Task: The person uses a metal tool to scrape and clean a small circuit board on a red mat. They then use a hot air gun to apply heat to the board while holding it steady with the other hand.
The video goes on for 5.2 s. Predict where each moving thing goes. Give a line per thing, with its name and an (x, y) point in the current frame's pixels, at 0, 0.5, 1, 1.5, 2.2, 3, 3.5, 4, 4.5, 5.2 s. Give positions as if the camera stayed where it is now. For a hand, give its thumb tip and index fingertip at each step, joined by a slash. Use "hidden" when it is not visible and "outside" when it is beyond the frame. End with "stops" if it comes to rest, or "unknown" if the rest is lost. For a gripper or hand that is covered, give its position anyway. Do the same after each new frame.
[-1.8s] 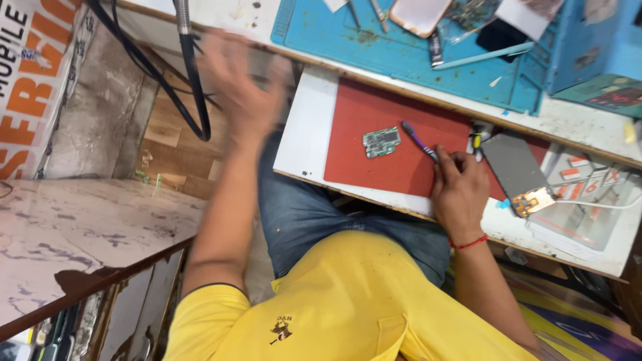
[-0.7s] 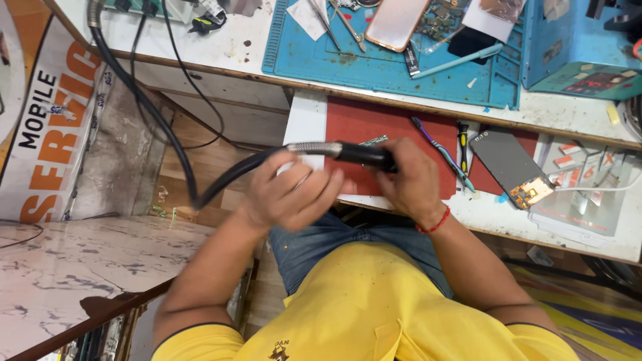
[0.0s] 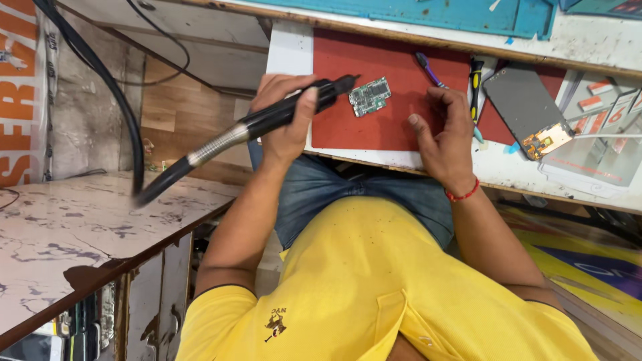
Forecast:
black hot air gun with hose: (293, 108) (313, 115) (292, 113) (292, 109) (309, 123) (299, 112) (304, 109) (306, 109) (302, 118) (287, 108)
left hand: (320, 100)/(320, 90) (340, 103)/(332, 88) (310, 90)/(312, 84) (324, 104)/(324, 92) (338, 113)/(332, 99) (324, 104)/(322, 91) (331, 106)/(328, 91) (336, 106)/(330, 92) (331, 109)/(330, 97) (306, 89)/(306, 80)
right hand: (414, 115)/(433, 90) (399, 119)/(412, 97) (396, 114)/(401, 83) (392, 107)/(385, 74) (390, 108)/(387, 76) (398, 108)/(394, 73) (394, 104)/(392, 76) stops

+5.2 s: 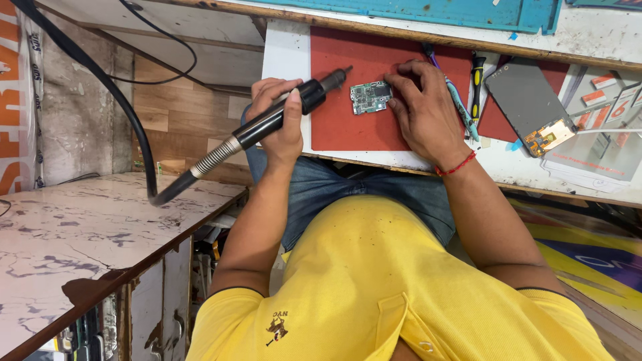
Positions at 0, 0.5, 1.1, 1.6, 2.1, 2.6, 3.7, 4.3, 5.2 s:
black hot air gun with hose: (283, 114) (291, 124) (290, 116) (299, 139) (295, 136) (282, 123) (304, 126) (285, 118) (301, 130)
left hand: (302, 94)/(301, 85) (314, 107)/(315, 98) (313, 105)/(313, 94) (315, 121)/(315, 110) (309, 117)/(307, 106) (303, 110)/(301, 100) (324, 111)/(317, 98) (317, 108)/(310, 92) (320, 114)/(315, 98)
right hand: (390, 103)/(389, 77) (391, 103)/(390, 78) (391, 104)/(389, 77) (392, 103)/(390, 76) (393, 103)/(390, 77) (391, 103)/(389, 77) (386, 100)/(382, 73) (379, 100)/(375, 71) (381, 103)/(372, 77)

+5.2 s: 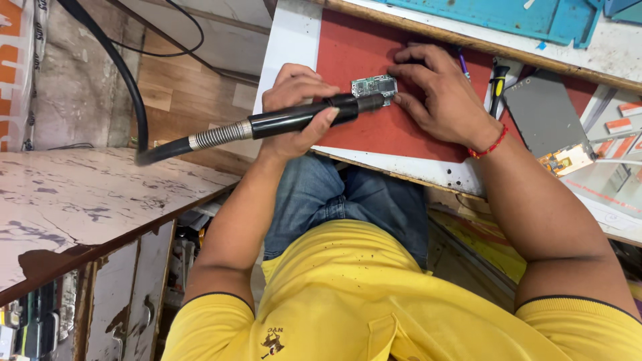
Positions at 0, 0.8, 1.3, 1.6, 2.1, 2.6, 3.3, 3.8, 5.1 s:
black hot air gun with hose: (306, 116) (303, 110) (300, 117) (281, 115) (290, 111) (305, 126) (303, 126) (291, 117) (279, 118)
left hand: (329, 100)/(326, 83) (328, 108)/(328, 88) (323, 100)/(319, 87) (311, 109)/(307, 92) (323, 104)/(317, 87) (332, 111)/(323, 92) (328, 110)/(319, 91) (322, 107)/(314, 89) (301, 99)/(299, 90)

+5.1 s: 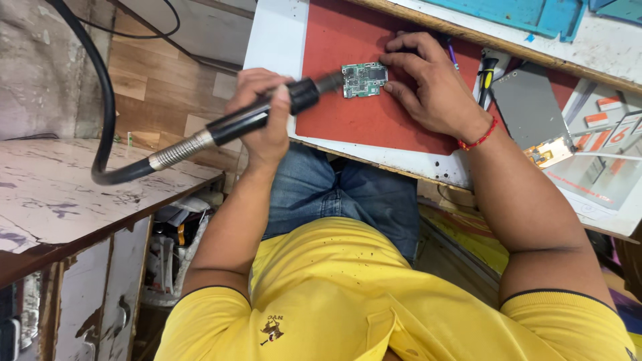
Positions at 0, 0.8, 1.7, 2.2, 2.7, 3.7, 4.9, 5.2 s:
left hand: (288, 91)/(286, 82) (287, 95)/(286, 83) (297, 96)/(293, 80) (302, 98)/(296, 80) (295, 98)/(286, 88) (302, 95)/(294, 81) (307, 106)/(301, 91) (299, 103)/(290, 90)

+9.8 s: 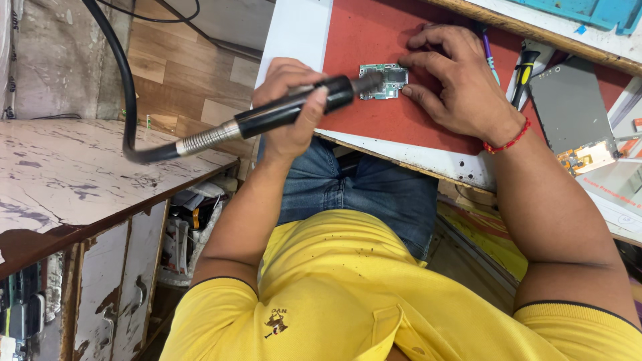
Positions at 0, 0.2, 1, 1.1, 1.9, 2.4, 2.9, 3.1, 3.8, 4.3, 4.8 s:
black hot air gun with hose: (296, 107) (297, 111) (285, 98) (295, 110) (291, 89) (280, 96) (282, 90) (288, 100) (293, 104) (284, 91) (287, 93)
small green circuit board: (383, 81) (392, 71) (399, 71) (400, 71) (400, 73) (398, 74) (396, 70) (400, 71) (398, 71) (393, 72) (388, 72)
left hand: (332, 98)/(326, 87) (326, 98)/(322, 86) (315, 87)/(309, 69) (322, 97)/(316, 77) (322, 78)/(316, 60) (312, 83)/(305, 70) (316, 87)/(307, 72) (319, 93)/(314, 78) (325, 96)/(321, 82) (316, 86)/(310, 67) (320, 85)/(310, 65)
right hand: (408, 94)/(405, 63) (414, 83)/(413, 55) (414, 93)/(412, 52) (413, 92)/(411, 51) (414, 93)/(410, 52) (415, 95)/(408, 53) (414, 94)/(405, 53) (419, 91)/(425, 30) (427, 83)/(422, 51) (420, 81)/(416, 53) (412, 81)/(415, 54)

